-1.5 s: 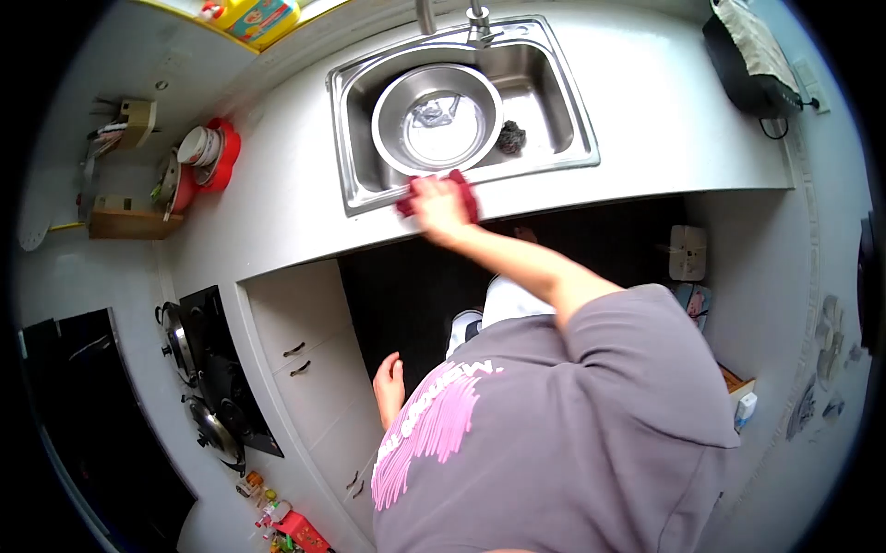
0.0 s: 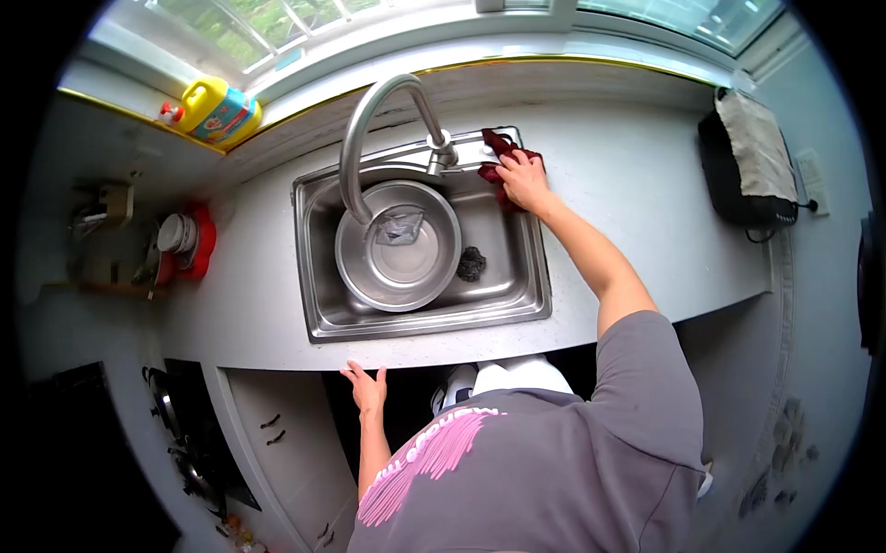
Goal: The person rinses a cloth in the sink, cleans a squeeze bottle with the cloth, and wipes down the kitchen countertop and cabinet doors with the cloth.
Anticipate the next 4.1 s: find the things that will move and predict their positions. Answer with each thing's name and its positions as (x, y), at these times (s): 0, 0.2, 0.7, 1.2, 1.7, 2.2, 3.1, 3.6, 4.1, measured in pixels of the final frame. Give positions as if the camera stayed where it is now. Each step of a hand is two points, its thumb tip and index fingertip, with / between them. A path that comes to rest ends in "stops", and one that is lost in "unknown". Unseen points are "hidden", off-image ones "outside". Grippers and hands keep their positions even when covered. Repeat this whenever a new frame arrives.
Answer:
dark red cloth: (508, 163) (528, 232) (421, 330) (330, 213) (457, 192) (545, 231) (692, 77) (663, 67) (554, 68)
left hand: (383, 369)/(346, 361) (382, 368)/(346, 360) (346, 372)/(337, 363) (303, 359)/(276, 350) (305, 360)/(278, 352) (308, 349)/(282, 332) (318, 348)/(286, 326) (320, 349)/(286, 331) (326, 339)/(291, 325)
right hand: (505, 183)/(502, 173) (520, 249)/(520, 240) (386, 359)/(367, 336) (287, 217)/(279, 210) (403, 191)/(403, 181) (545, 219)/(544, 217) (685, 52)/(693, 65) (640, 48)/(663, 47) (507, 58)/(533, 61)

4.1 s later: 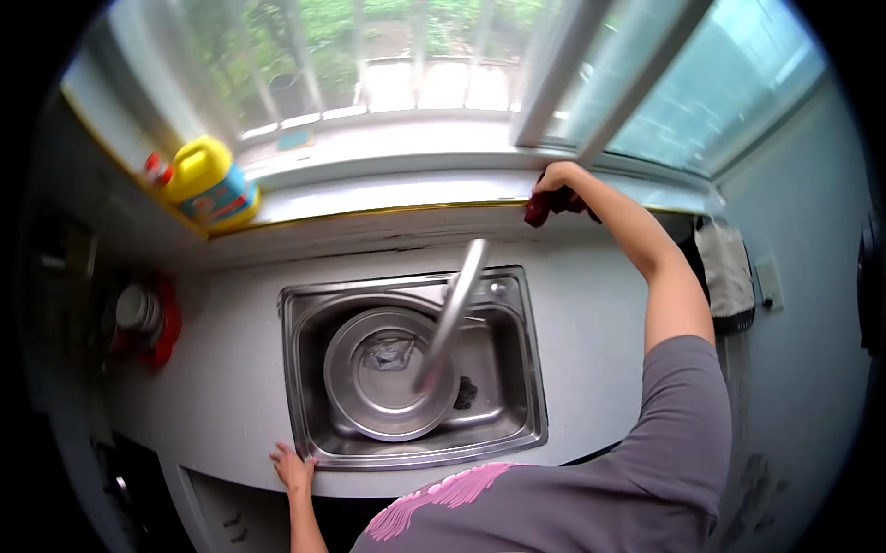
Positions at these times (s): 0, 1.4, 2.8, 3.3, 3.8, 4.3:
dark red cloth: (556, 202) (312, 341) (430, 265) (430, 265) (430, 265) hidden
left hand: (314, 463)/(274, 444) (308, 440)/(265, 407) (389, 456)/(402, 448) outside unknown
right hand: (531, 200)/(552, 204) (287, 393)/(265, 377) (497, 525)/(506, 512) outside outside outside

